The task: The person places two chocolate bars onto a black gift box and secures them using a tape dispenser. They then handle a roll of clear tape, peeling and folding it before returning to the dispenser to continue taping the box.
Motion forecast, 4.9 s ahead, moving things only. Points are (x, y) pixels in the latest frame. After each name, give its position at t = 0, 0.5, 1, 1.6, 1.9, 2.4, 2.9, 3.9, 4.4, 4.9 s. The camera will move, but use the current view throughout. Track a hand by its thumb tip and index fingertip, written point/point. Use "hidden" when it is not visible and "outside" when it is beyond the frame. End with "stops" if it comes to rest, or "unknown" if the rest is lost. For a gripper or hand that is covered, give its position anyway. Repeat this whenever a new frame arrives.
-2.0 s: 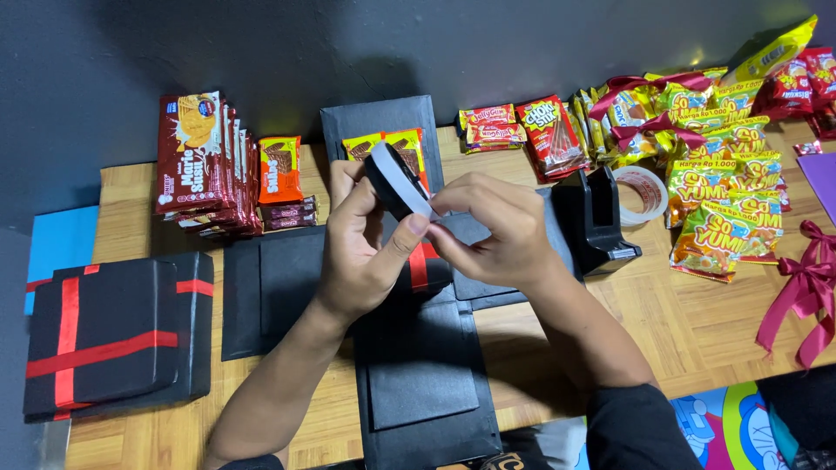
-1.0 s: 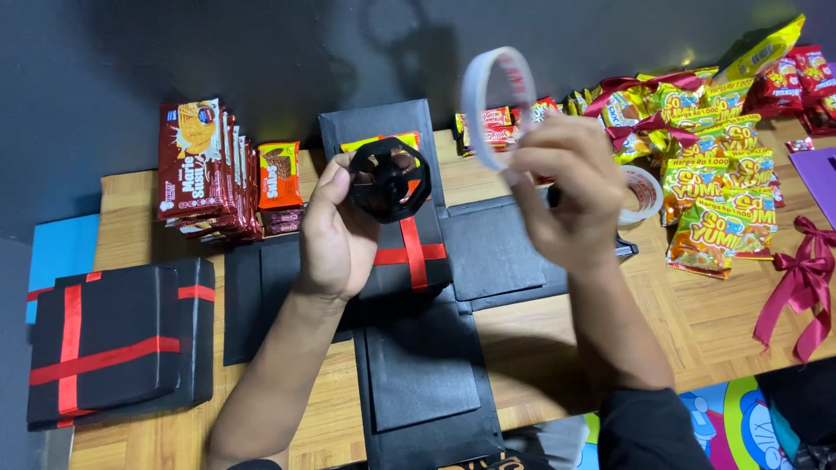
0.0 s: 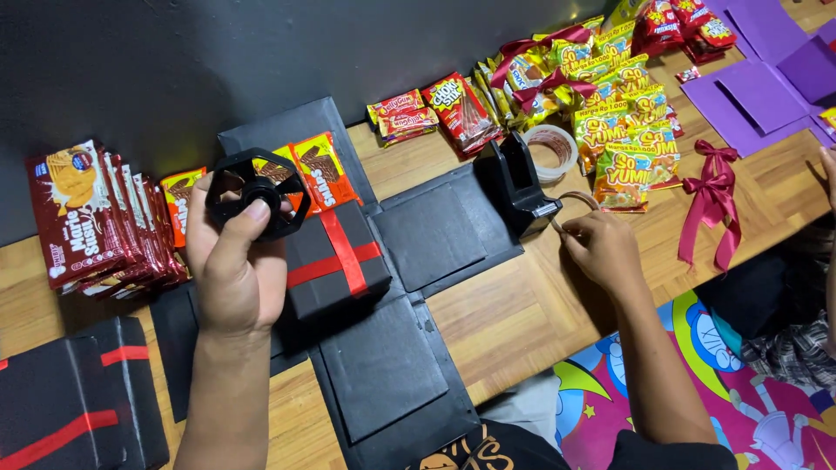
black plastic tape dispenser hub: (257, 196) (254, 197) (259, 193) (281, 196) (290, 196) (281, 212) (276, 210) (270, 275) (282, 278) (285, 269)
roll of clear tape: (549, 150) (549, 150) (560, 128) (433, 94) (283, 199) (265, 216) (259, 212) (243, 311) (249, 310) (255, 297)
left hand: (262, 202)/(236, 173) (256, 202)/(232, 172) (252, 198)/(235, 172) (198, 192)/(262, 184) (173, 208)/(266, 166) (270, 222)/(267, 186) (238, 212)/(246, 182) (286, 358)/(269, 276) (278, 352)/(281, 294) (262, 329)/(285, 289)
right hand: (565, 237)/(564, 228) (572, 159)/(581, 159) (582, 141)/(585, 156) (469, 73)/(466, 98) (320, 162)/(329, 173) (314, 178)/(327, 177) (305, 194)/(281, 160) (295, 290)/(272, 255) (320, 306)/(296, 272) (324, 302)/(298, 260)

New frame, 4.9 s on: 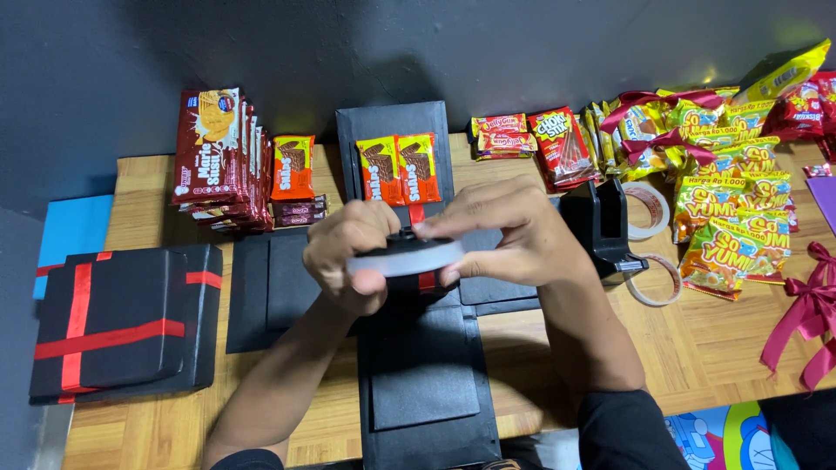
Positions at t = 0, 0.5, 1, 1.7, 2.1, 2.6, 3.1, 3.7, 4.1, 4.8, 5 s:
black plastic tape dispenser hub: (406, 243) (416, 207) (415, 228) (416, 229) (417, 217) (423, 228) (426, 231) (425, 226) (429, 227) (424, 227) (432, 225)
roll of clear tape: (406, 257) (412, 218) (412, 247) (414, 246) (416, 230) (423, 246) (430, 258) (429, 255) (430, 247) (424, 245) (432, 242)
left hand: (374, 290)/(390, 261) (327, 218)/(394, 181) (423, 283)/(415, 228) (407, 273)/(408, 246) (333, 282)/(394, 176) (434, 280)/(419, 230) (440, 292)/(415, 258) (435, 289)/(414, 257) (411, 296)/(423, 240) (421, 290)/(414, 250) (411, 281)/(416, 247)
right hand: (436, 283)/(424, 238) (428, 238)/(434, 199) (436, 259)/(433, 227) (438, 279)/(437, 239) (441, 247)/(446, 235) (442, 269)/(453, 231) (454, 278)/(442, 247) (450, 271)/(438, 243) (478, 261)/(464, 232) (464, 265)/(449, 212) (479, 247)/(468, 228)

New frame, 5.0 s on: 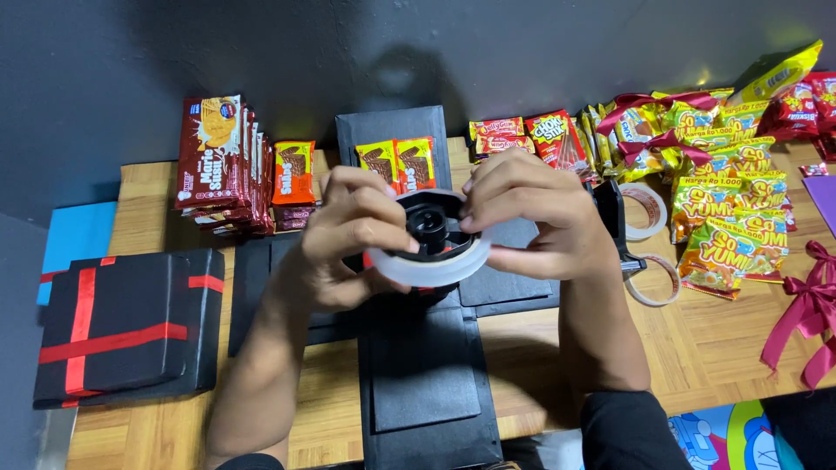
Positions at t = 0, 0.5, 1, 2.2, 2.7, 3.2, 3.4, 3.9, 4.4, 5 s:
black plastic tape dispenser hub: (428, 226) (430, 207) (436, 211) (425, 210) (408, 180) (384, 191) (376, 194) (378, 195) (415, 169) (411, 167)
roll of clear tape: (428, 243) (430, 229) (438, 227) (425, 229) (416, 189) (390, 185) (382, 184) (386, 182) (416, 156) (410, 158)
left hand: (409, 281)/(413, 248) (402, 226)/(410, 221) (417, 235)/(415, 220) (415, 240)/(404, 233) (427, 257)/(396, 210) (406, 217)/(405, 222) (404, 223)/(398, 217) (412, 225)/(399, 217) (372, 185)/(357, 154) (366, 173)/(361, 156)
right hand: (474, 247)/(464, 229) (459, 245)/(469, 219) (445, 228)/(454, 195) (435, 230)/(463, 221) (455, 240)/(489, 187) (450, 226)/(462, 234) (451, 225)/(453, 235) (416, 227)/(425, 201) (456, 184)/(459, 166) (439, 183)/(442, 169)

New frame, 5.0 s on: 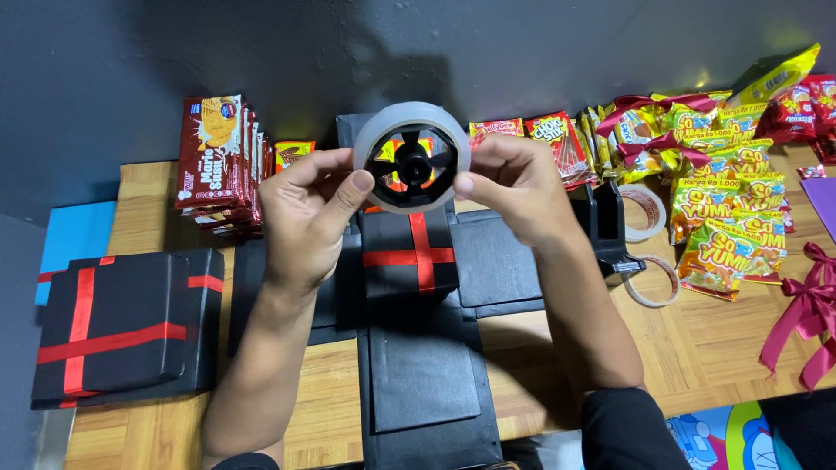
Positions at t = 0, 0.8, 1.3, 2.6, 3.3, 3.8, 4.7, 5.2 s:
black plastic tape dispenser hub: (413, 166) (434, 173) (429, 174) (422, 176) (434, 174) (584, 125) (610, 191) (606, 194)
roll of clear tape: (411, 157) (435, 193) (430, 198) (423, 192) (436, 163) (590, 123) (619, 188) (614, 192)
left hand: (368, 172)/(362, 155) (424, 207)/(423, 176) (409, 218)/(421, 190) (396, 200)/(382, 171) (337, 144)/(352, 127) (347, 171)/(351, 170) (361, 174)/(360, 173) (364, 175)/(361, 172)
right hand: (440, 182)/(443, 168) (450, 206)/(455, 184) (451, 203)/(451, 196) (452, 202)/(455, 185) (461, 187)/(458, 154) (601, 145)/(615, 117) (619, 201)/(636, 179) (611, 205)/(630, 182)

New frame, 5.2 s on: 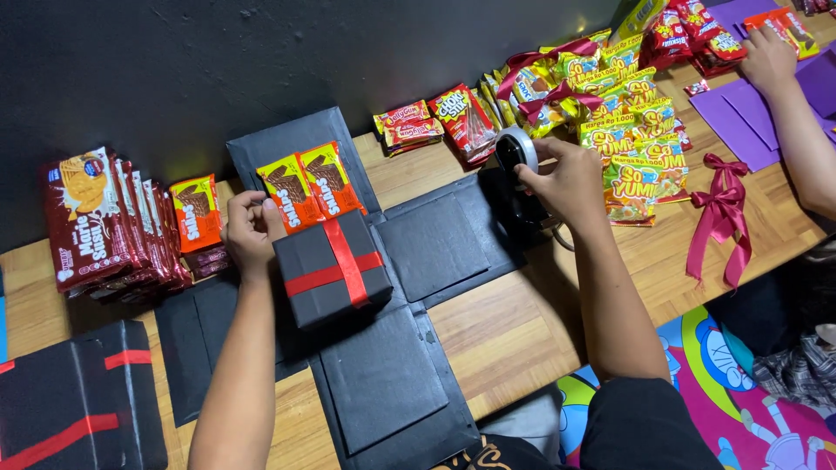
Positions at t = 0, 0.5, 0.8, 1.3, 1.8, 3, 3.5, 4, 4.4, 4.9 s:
right hand: (518, 170)/(529, 143) (514, 172)/(523, 147) (516, 175)/(526, 138) (512, 171)/(520, 142) (532, 172)/(546, 132) (541, 195)/(535, 196) (551, 198)/(545, 203) (559, 210)/(561, 222) (565, 228)/(566, 240) (555, 244)/(562, 253)

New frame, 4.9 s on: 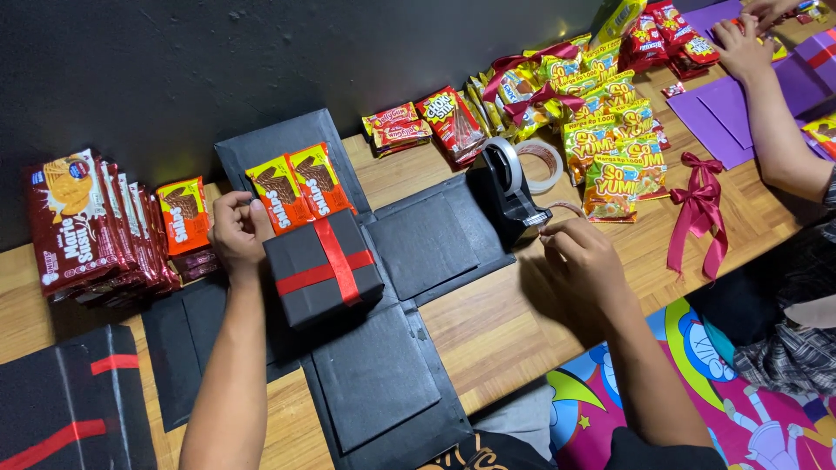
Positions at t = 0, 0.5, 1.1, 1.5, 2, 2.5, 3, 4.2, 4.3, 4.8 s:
right hand: (540, 240)/(547, 249) (542, 236)/(541, 242) (578, 241)/(575, 246) (574, 258)/(576, 257) (569, 258)/(572, 259) (579, 245)/(581, 240) (534, 206)/(536, 209) (544, 237)/(547, 229) stops

